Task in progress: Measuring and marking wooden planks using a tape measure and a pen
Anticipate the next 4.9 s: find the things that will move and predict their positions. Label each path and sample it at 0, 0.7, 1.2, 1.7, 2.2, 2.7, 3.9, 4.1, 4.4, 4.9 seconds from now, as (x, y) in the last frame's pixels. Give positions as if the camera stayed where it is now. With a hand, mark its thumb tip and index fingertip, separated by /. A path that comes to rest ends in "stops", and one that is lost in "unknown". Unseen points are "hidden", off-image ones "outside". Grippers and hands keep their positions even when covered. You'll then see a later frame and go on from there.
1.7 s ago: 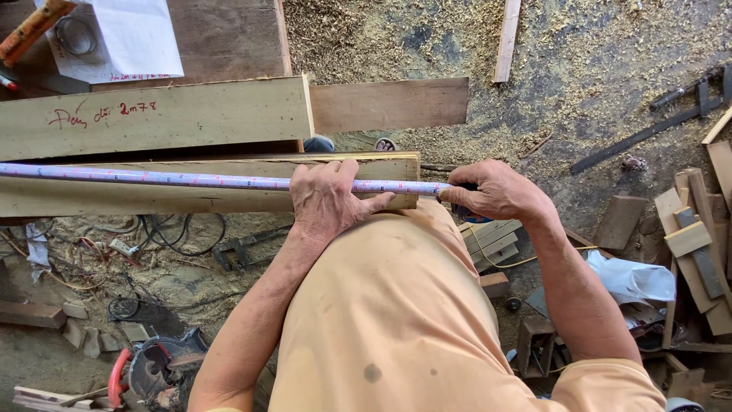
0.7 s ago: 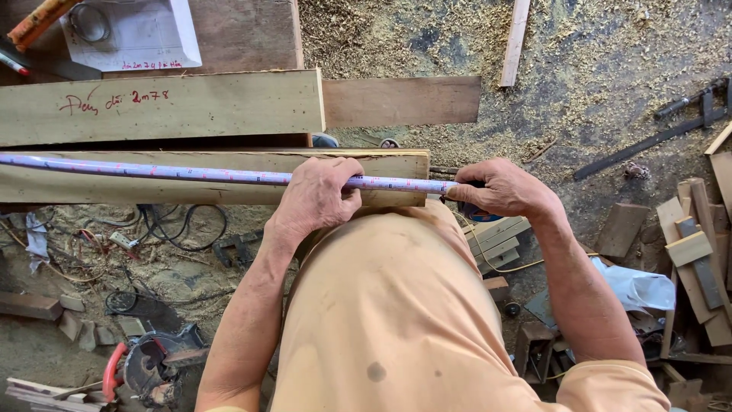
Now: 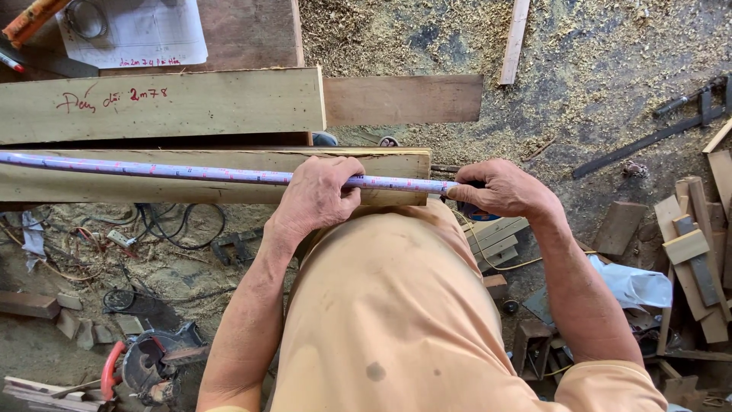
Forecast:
left hand: (358, 190)/(356, 177) (358, 191)/(357, 178) (358, 191)/(357, 178) (355, 192)/(357, 179) (343, 188)/(360, 179) (334, 177)/(367, 172) (335, 176)/(367, 173) (350, 184)/(367, 173) (355, 189)/(362, 177) (364, 187)/(360, 176)

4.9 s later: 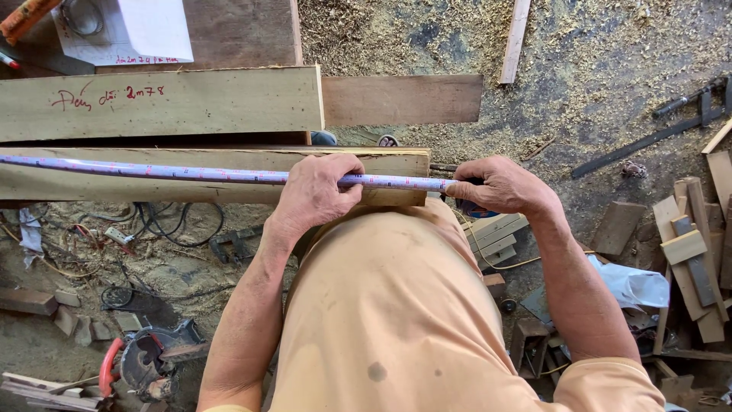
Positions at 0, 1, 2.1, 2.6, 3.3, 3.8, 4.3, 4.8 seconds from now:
right hand: (446, 191)/(454, 197) (447, 190)/(455, 196) (445, 191)/(454, 195) (445, 191)/(454, 195) (445, 191)/(454, 195) (446, 191)/(454, 194) (431, 195)/(443, 197) (419, 194)/(434, 195)

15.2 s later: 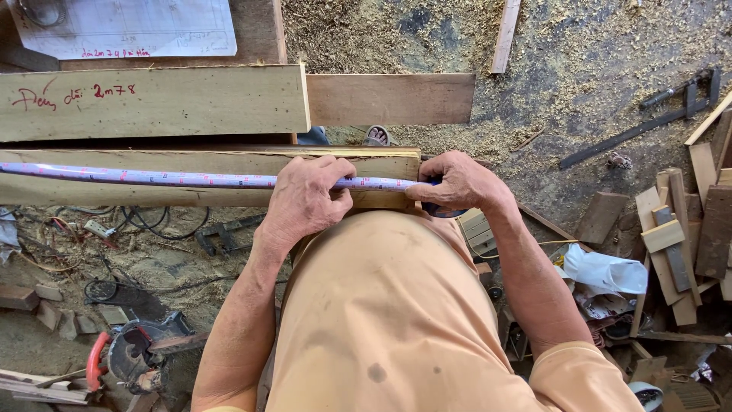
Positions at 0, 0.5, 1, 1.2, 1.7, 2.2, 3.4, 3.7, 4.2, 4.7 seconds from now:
left hand: (347, 190)/(349, 178) (343, 192)/(350, 178) (337, 190)/(353, 176) (346, 188)/(351, 175) (375, 188)/(350, 177) (369, 189)/(349, 178) (349, 188)/(349, 178) (359, 185)/(347, 178) (367, 188)/(347, 178) (354, 186)/(349, 179)

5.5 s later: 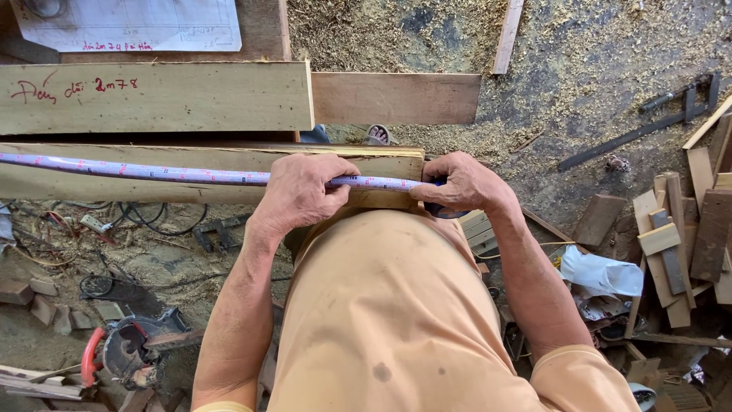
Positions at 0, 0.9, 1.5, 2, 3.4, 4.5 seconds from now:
left hand: (347, 187)/(354, 177) (346, 187)/(353, 177) (349, 186)/(353, 178) (373, 186)/(356, 177) stops

